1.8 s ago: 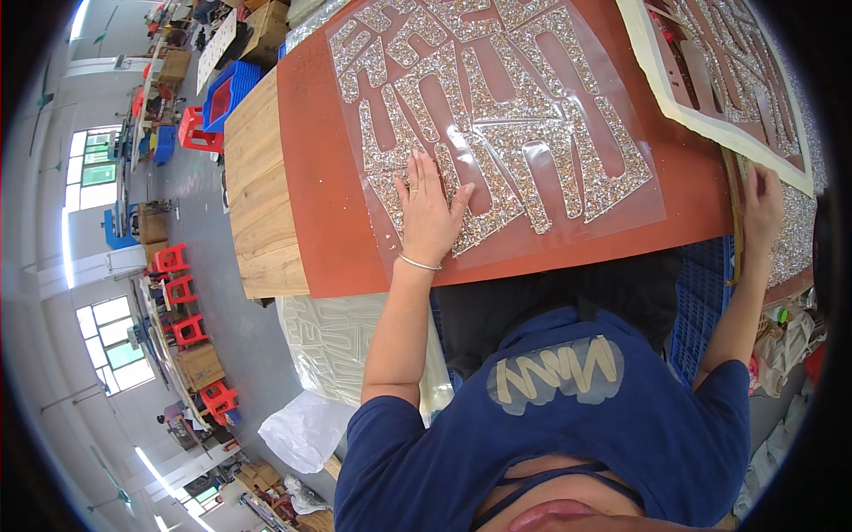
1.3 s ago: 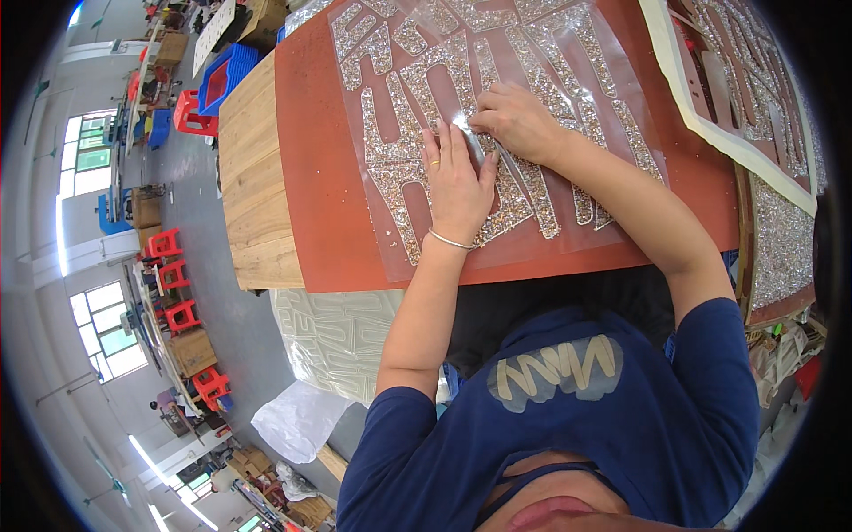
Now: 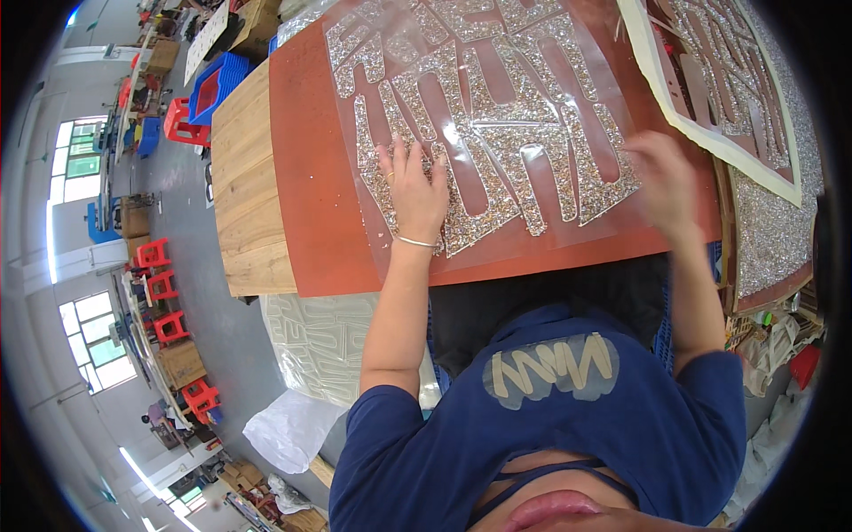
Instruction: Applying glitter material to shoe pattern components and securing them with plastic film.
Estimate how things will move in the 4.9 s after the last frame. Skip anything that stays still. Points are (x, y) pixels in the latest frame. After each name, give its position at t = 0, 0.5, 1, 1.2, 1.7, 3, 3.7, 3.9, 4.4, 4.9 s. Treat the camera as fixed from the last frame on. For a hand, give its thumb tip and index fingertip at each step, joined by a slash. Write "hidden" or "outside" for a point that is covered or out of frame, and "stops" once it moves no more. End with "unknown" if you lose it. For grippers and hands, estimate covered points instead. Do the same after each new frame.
left hand: (439, 163)/(415, 143) (458, 158)/(431, 137) (469, 153)/(441, 128) (512, 150)/(484, 117) (489, 141)/(485, 121) (559, 153)/(521, 112) (540, 154)/(506, 108) (533, 154)/(495, 108) (566, 160)/(533, 110) (556, 167)/(522, 109)
right hand: (633, 158)/(631, 147) (461, 122)/(459, 119) (497, 126)/(487, 119) (508, 125)/(493, 112) (746, 206)/(746, 201) (592, 130)/(581, 114) (755, 227)/(757, 223) (718, 186)/(719, 178) (563, 138)/(555, 117) (563, 155)/(555, 124)

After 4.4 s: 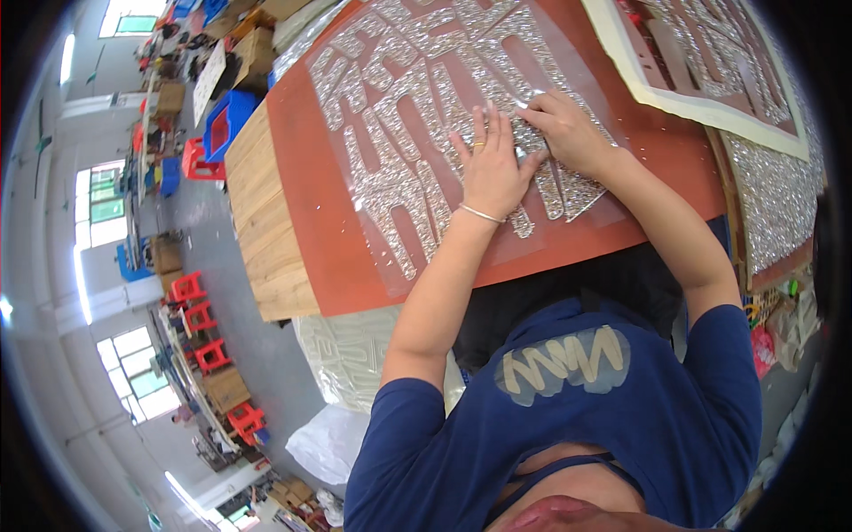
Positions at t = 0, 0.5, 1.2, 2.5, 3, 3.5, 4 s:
left hand: (541, 155)/(500, 113) (532, 164)/(488, 115) (537, 174)/(491, 119) (527, 166)/(472, 128) (542, 159)/(502, 116) (519, 183)/(477, 146) (391, 288)/(385, 289)
right hand: (534, 134)/(521, 115) (537, 151)/(521, 122) (536, 145)/(521, 126) (510, 132)/(501, 125) (539, 132)/(522, 117) (545, 128)/(520, 114) (518, 157)/(494, 150)

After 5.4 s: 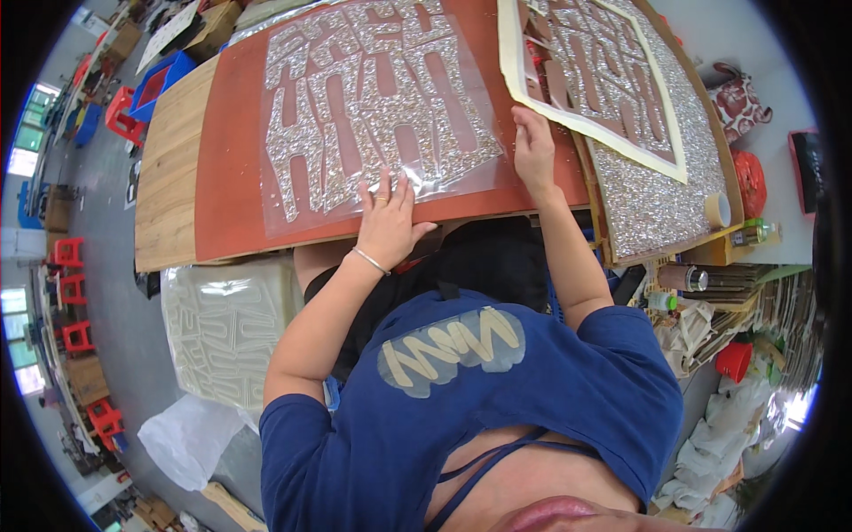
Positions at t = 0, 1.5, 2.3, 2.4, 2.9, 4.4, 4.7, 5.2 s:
clear plastic cover film: hidden hidden (418, 75) (403, 72) (377, 4) (379, 21) (370, 15) (373, 17)
left hand: (427, 218)/(410, 186) outside (366, 4)/(387, 12) (351, 2)/(376, 11) (314, 35)/(328, 42) (269, 69)/(292, 79) (276, 86)/(268, 100) (258, 72)/(264, 78)
right hand: (522, 126)/(515, 110) outside (495, 103)/(488, 94) (490, 125)/(483, 114) (491, 31)/(499, 40) (500, 110)/(489, 102) (489, 116)/(479, 105) (515, 90)/(523, 68)

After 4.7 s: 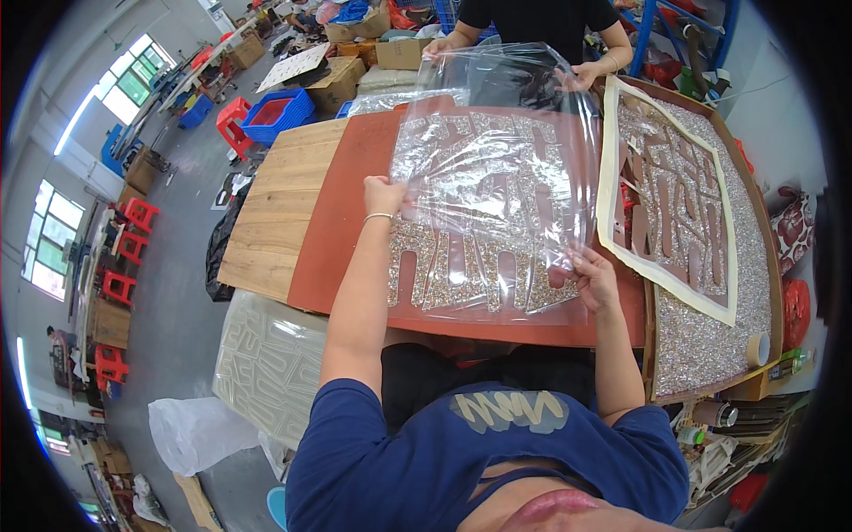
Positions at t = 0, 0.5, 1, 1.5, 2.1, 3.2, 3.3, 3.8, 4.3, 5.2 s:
clear plastic cover film: (498, 140) (501, 141) (474, 142) (483, 152) (478, 185) (488, 206) (485, 207) (484, 213) (485, 219) (481, 222)
left hand: (403, 179)/(392, 188) (390, 160)/(394, 167) (360, 188)/(361, 183) (369, 186)/(369, 193) (344, 234)/(344, 239) (363, 255)/(362, 261) (364, 262)/(364, 269) (357, 278)/(358, 282) (366, 295)/(365, 299) (366, 297)/(356, 297)
right hand: (578, 258)/(572, 245) (604, 236)/(614, 213) (552, 244)/(563, 224) (576, 240)/(570, 225) (580, 279)/(571, 268) (587, 292)/(586, 279) (586, 300)/(584, 287) (578, 315)/(576, 302) stops

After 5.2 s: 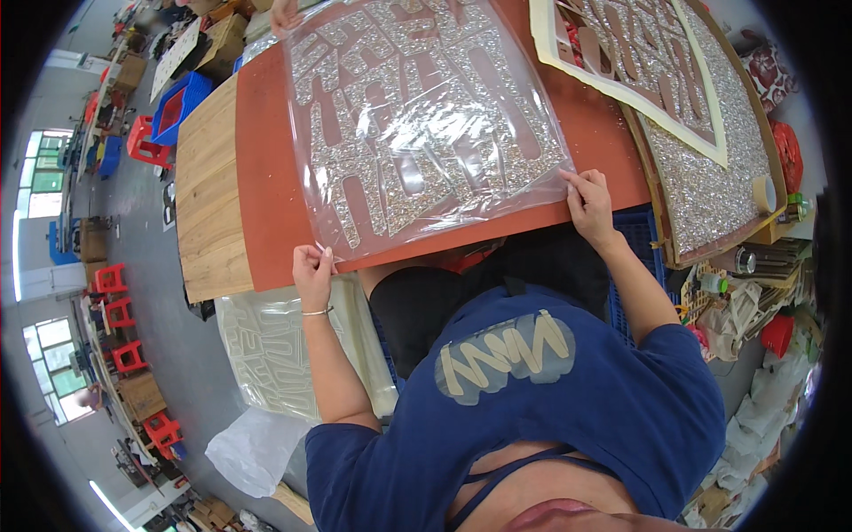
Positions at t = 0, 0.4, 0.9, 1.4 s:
left hand: (328, 249)/(318, 254) (330, 252)/(330, 249) (334, 250)/(333, 237) (330, 241)/(319, 231)
right hand: (572, 185)/(565, 172) (572, 189)/(565, 175) (568, 191)/(561, 176) (555, 183)/(558, 156)

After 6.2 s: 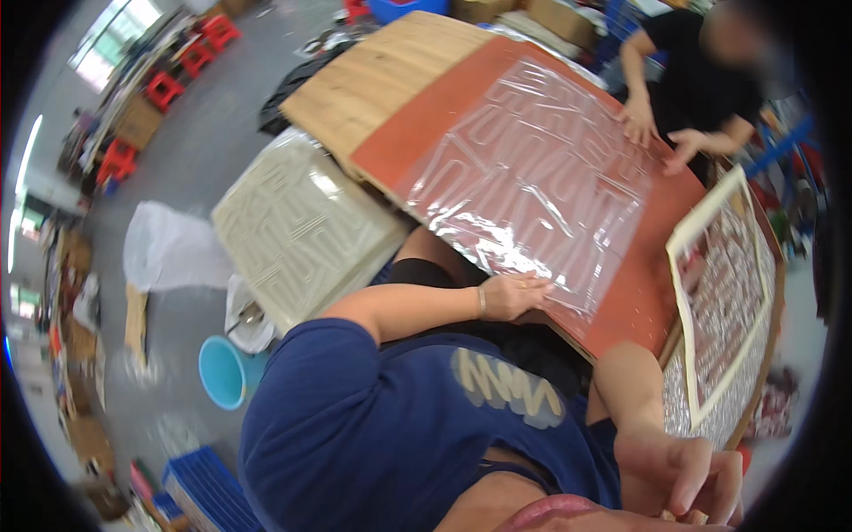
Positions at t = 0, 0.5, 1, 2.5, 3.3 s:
clear sheet with shoe pattern outlines: (535, 180) (543, 178) (578, 181) stops
left hand: (537, 307)/(544, 296) (549, 301)/(560, 291) (575, 328)/(580, 310) (599, 167)/(595, 162) (527, 145)/(518, 128)

